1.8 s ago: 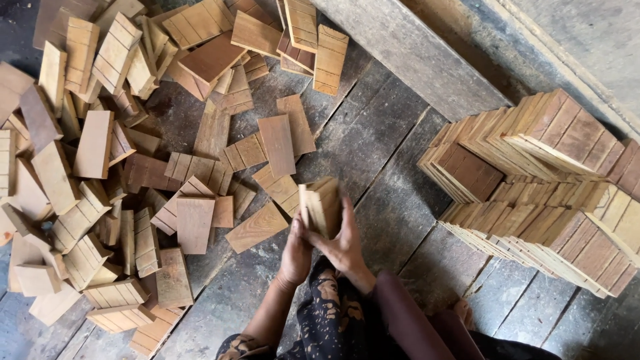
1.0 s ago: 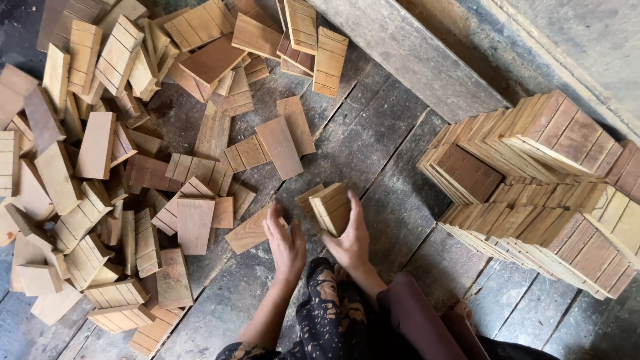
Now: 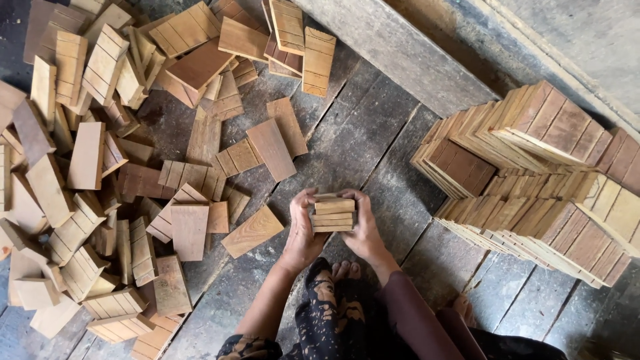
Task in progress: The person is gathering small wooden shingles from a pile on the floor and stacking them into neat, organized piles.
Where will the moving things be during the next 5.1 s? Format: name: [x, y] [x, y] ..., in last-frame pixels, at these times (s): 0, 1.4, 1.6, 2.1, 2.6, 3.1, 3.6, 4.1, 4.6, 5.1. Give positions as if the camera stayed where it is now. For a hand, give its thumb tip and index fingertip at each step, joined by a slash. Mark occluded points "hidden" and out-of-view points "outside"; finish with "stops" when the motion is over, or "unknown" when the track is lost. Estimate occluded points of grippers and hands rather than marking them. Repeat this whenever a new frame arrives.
bundle of brown wooden shingles: [333, 214] [471, 170] [475, 165] [474, 163] [480, 166] stops
bundle of tan grooved shingles: [112, 66] [112, 66] [112, 66] [112, 66] [112, 66] [116, 54] [114, 55] [194, 129] [285, 181] [277, 177]
reddish wooden shingle: [200, 64] [200, 64] [200, 64] [200, 64] [200, 64] [200, 64] [200, 64] [229, 71] [231, 77] [231, 77]
left hand: [339, 227]/[317, 202] [325, 233]/[307, 201] [325, 235]/[309, 204] [308, 229]/[298, 204] [153, 157]/[98, 137] [150, 96]/[85, 52] [130, 87]/[81, 47] [196, 154]/[161, 126] [284, 218]/[267, 180] [291, 210]/[261, 167]
right hand: [333, 223]/[344, 197] [473, 169]/[465, 170] [480, 164]/[470, 165] [487, 163]/[459, 174] [355, 199]/[385, 187] [357, 207]/[375, 187] [356, 204]/[370, 186] [356, 203]/[366, 188] [362, 208]/[370, 194] [287, 179]/[322, 174]

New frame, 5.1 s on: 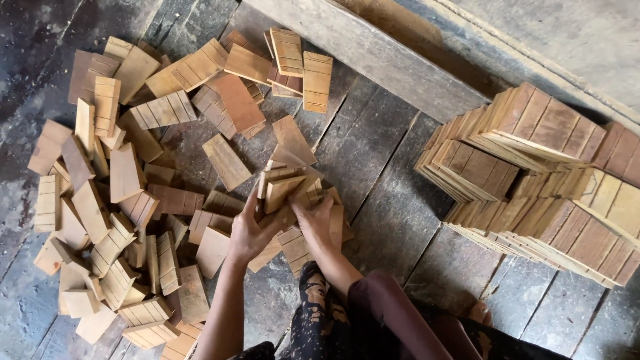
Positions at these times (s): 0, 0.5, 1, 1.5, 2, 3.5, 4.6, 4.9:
bundle of tan grooved shingles: [282, 190] [295, 199] [310, 199] [318, 204] [300, 227] [338, 227] [352, 218] [384, 224]
left hand: [294, 220]/[266, 181] [268, 200]/[255, 172] [276, 206]/[284, 194] [271, 194]/[268, 170] [298, 209]/[305, 226] [322, 239]/[327, 216] [359, 249]/[347, 202] [371, 244]/[382, 200]
right hand: [290, 191]/[326, 185] [327, 213]/[348, 196] [280, 211]/[327, 192] [306, 227]/[338, 186] [320, 240]/[299, 211] [321, 253]/[352, 208] [352, 252]/[357, 212] [362, 241]/[382, 208]

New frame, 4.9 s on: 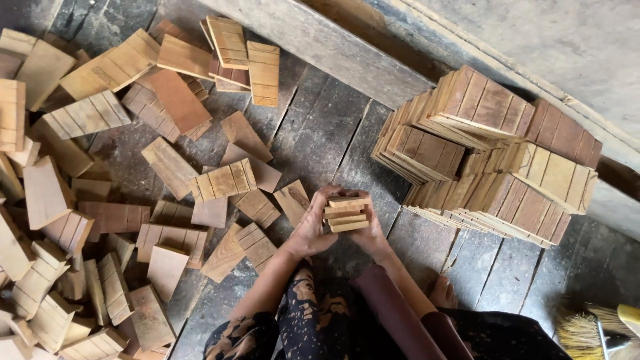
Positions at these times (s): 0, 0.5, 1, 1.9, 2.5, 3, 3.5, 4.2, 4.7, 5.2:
bundle of tan grooved shingles: [346, 213] [344, 213] [402, 177] [448, 145] stops
bundle of light grooved shingles: hidden hidden hidden hidden [291, 202] [311, 205] [248, 183] [289, 188] [254, 231] [254, 239]
light grooved wooden shingle: [224, 180] [224, 180] [224, 180] [224, 180] [221, 180] [244, 190] hidden hidden hidden hidden
pale pink wooden shingle: [210, 208] [210, 208] [210, 208] [210, 208] [210, 208] [210, 208] [210, 208] [210, 208] [207, 187] [223, 237]
left hand: [335, 235]/[342, 190] [339, 225]/[339, 185] [308, 217]/[292, 183] [309, 230]/[299, 199] [225, 206]/[217, 189] [242, 210]/[222, 193] [224, 219]/[217, 200] [259, 240]/[267, 207] [225, 202]/[192, 180] [220, 208]/[242, 220]
right hand: [326, 233]/[343, 198] [334, 233]/[343, 190] [384, 182]/[390, 174] [444, 143]/[420, 155] [288, 225]/[307, 188] [324, 215]/[322, 196] [224, 196]/[274, 182] [282, 217]/[296, 176] [267, 248]/[262, 210] [281, 248]/[258, 221]

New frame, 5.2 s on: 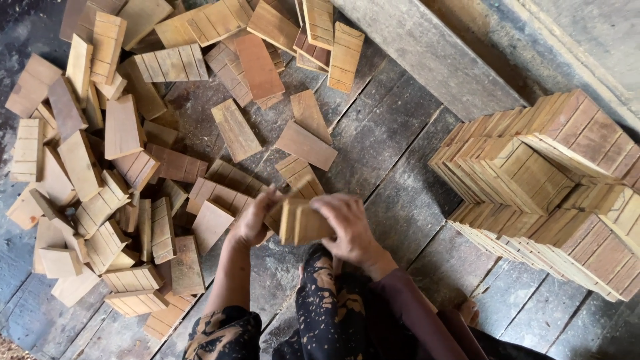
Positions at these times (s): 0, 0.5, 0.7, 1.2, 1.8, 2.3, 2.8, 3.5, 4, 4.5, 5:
bundle of light grooved shingles: [303, 221] [320, 217] [338, 205] [356, 191] [314, 177] [301, 183] [335, 200] [342, 207] [385, 202] [539, 198] [555, 191]
pinkish-brown wooden shingle: [306, 146] [306, 146] [306, 146] [299, 182] [282, 187] hidden hidden hidden hidden hidden hidden
left hand: [279, 184]/[295, 199] [290, 151]/[283, 157] [323, 133]/[279, 119] [304, 178]/[271, 127] [271, 180]/[269, 168] [315, 188]/[271, 169] [340, 215]/[321, 183] [347, 226]/[335, 178] [370, 220]/[352, 162] [395, 229]/[391, 193] [371, 248]/[366, 214]
right hand: [325, 236]/[313, 204] [325, 235]/[330, 198] [329, 228]/[356, 191] [337, 206]/[357, 178] [302, 202]/[328, 167] [301, 187]/[323, 160] [325, 215]/[336, 176] [326, 224]/[355, 181] [379, 223]/[386, 175] [545, 202]/[519, 185] [571, 193]/[537, 186]

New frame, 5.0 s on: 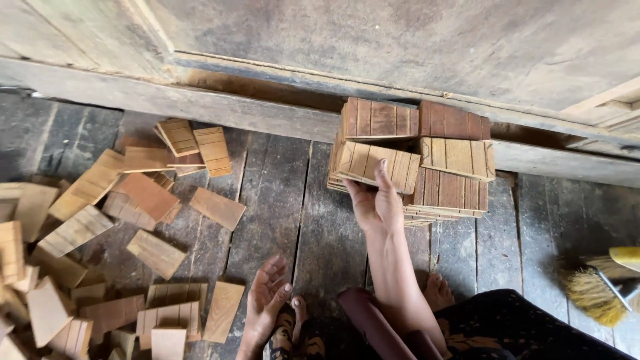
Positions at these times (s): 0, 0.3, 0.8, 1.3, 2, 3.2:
bundle of light grooved shingles: [377, 166] [382, 150] [382, 154] hidden hidden hidden
left hand: [288, 284]/[279, 258] [270, 313]/[258, 281] [229, 348]/[215, 326] outside outside/[38, 357] [106, 334]/[99, 323]
right hand: [380, 164]/[373, 167] [381, 147]/[380, 140] [369, 167]/[371, 143] [231, 272]/[237, 260] [221, 292]/[221, 278] [243, 280]/[242, 265]

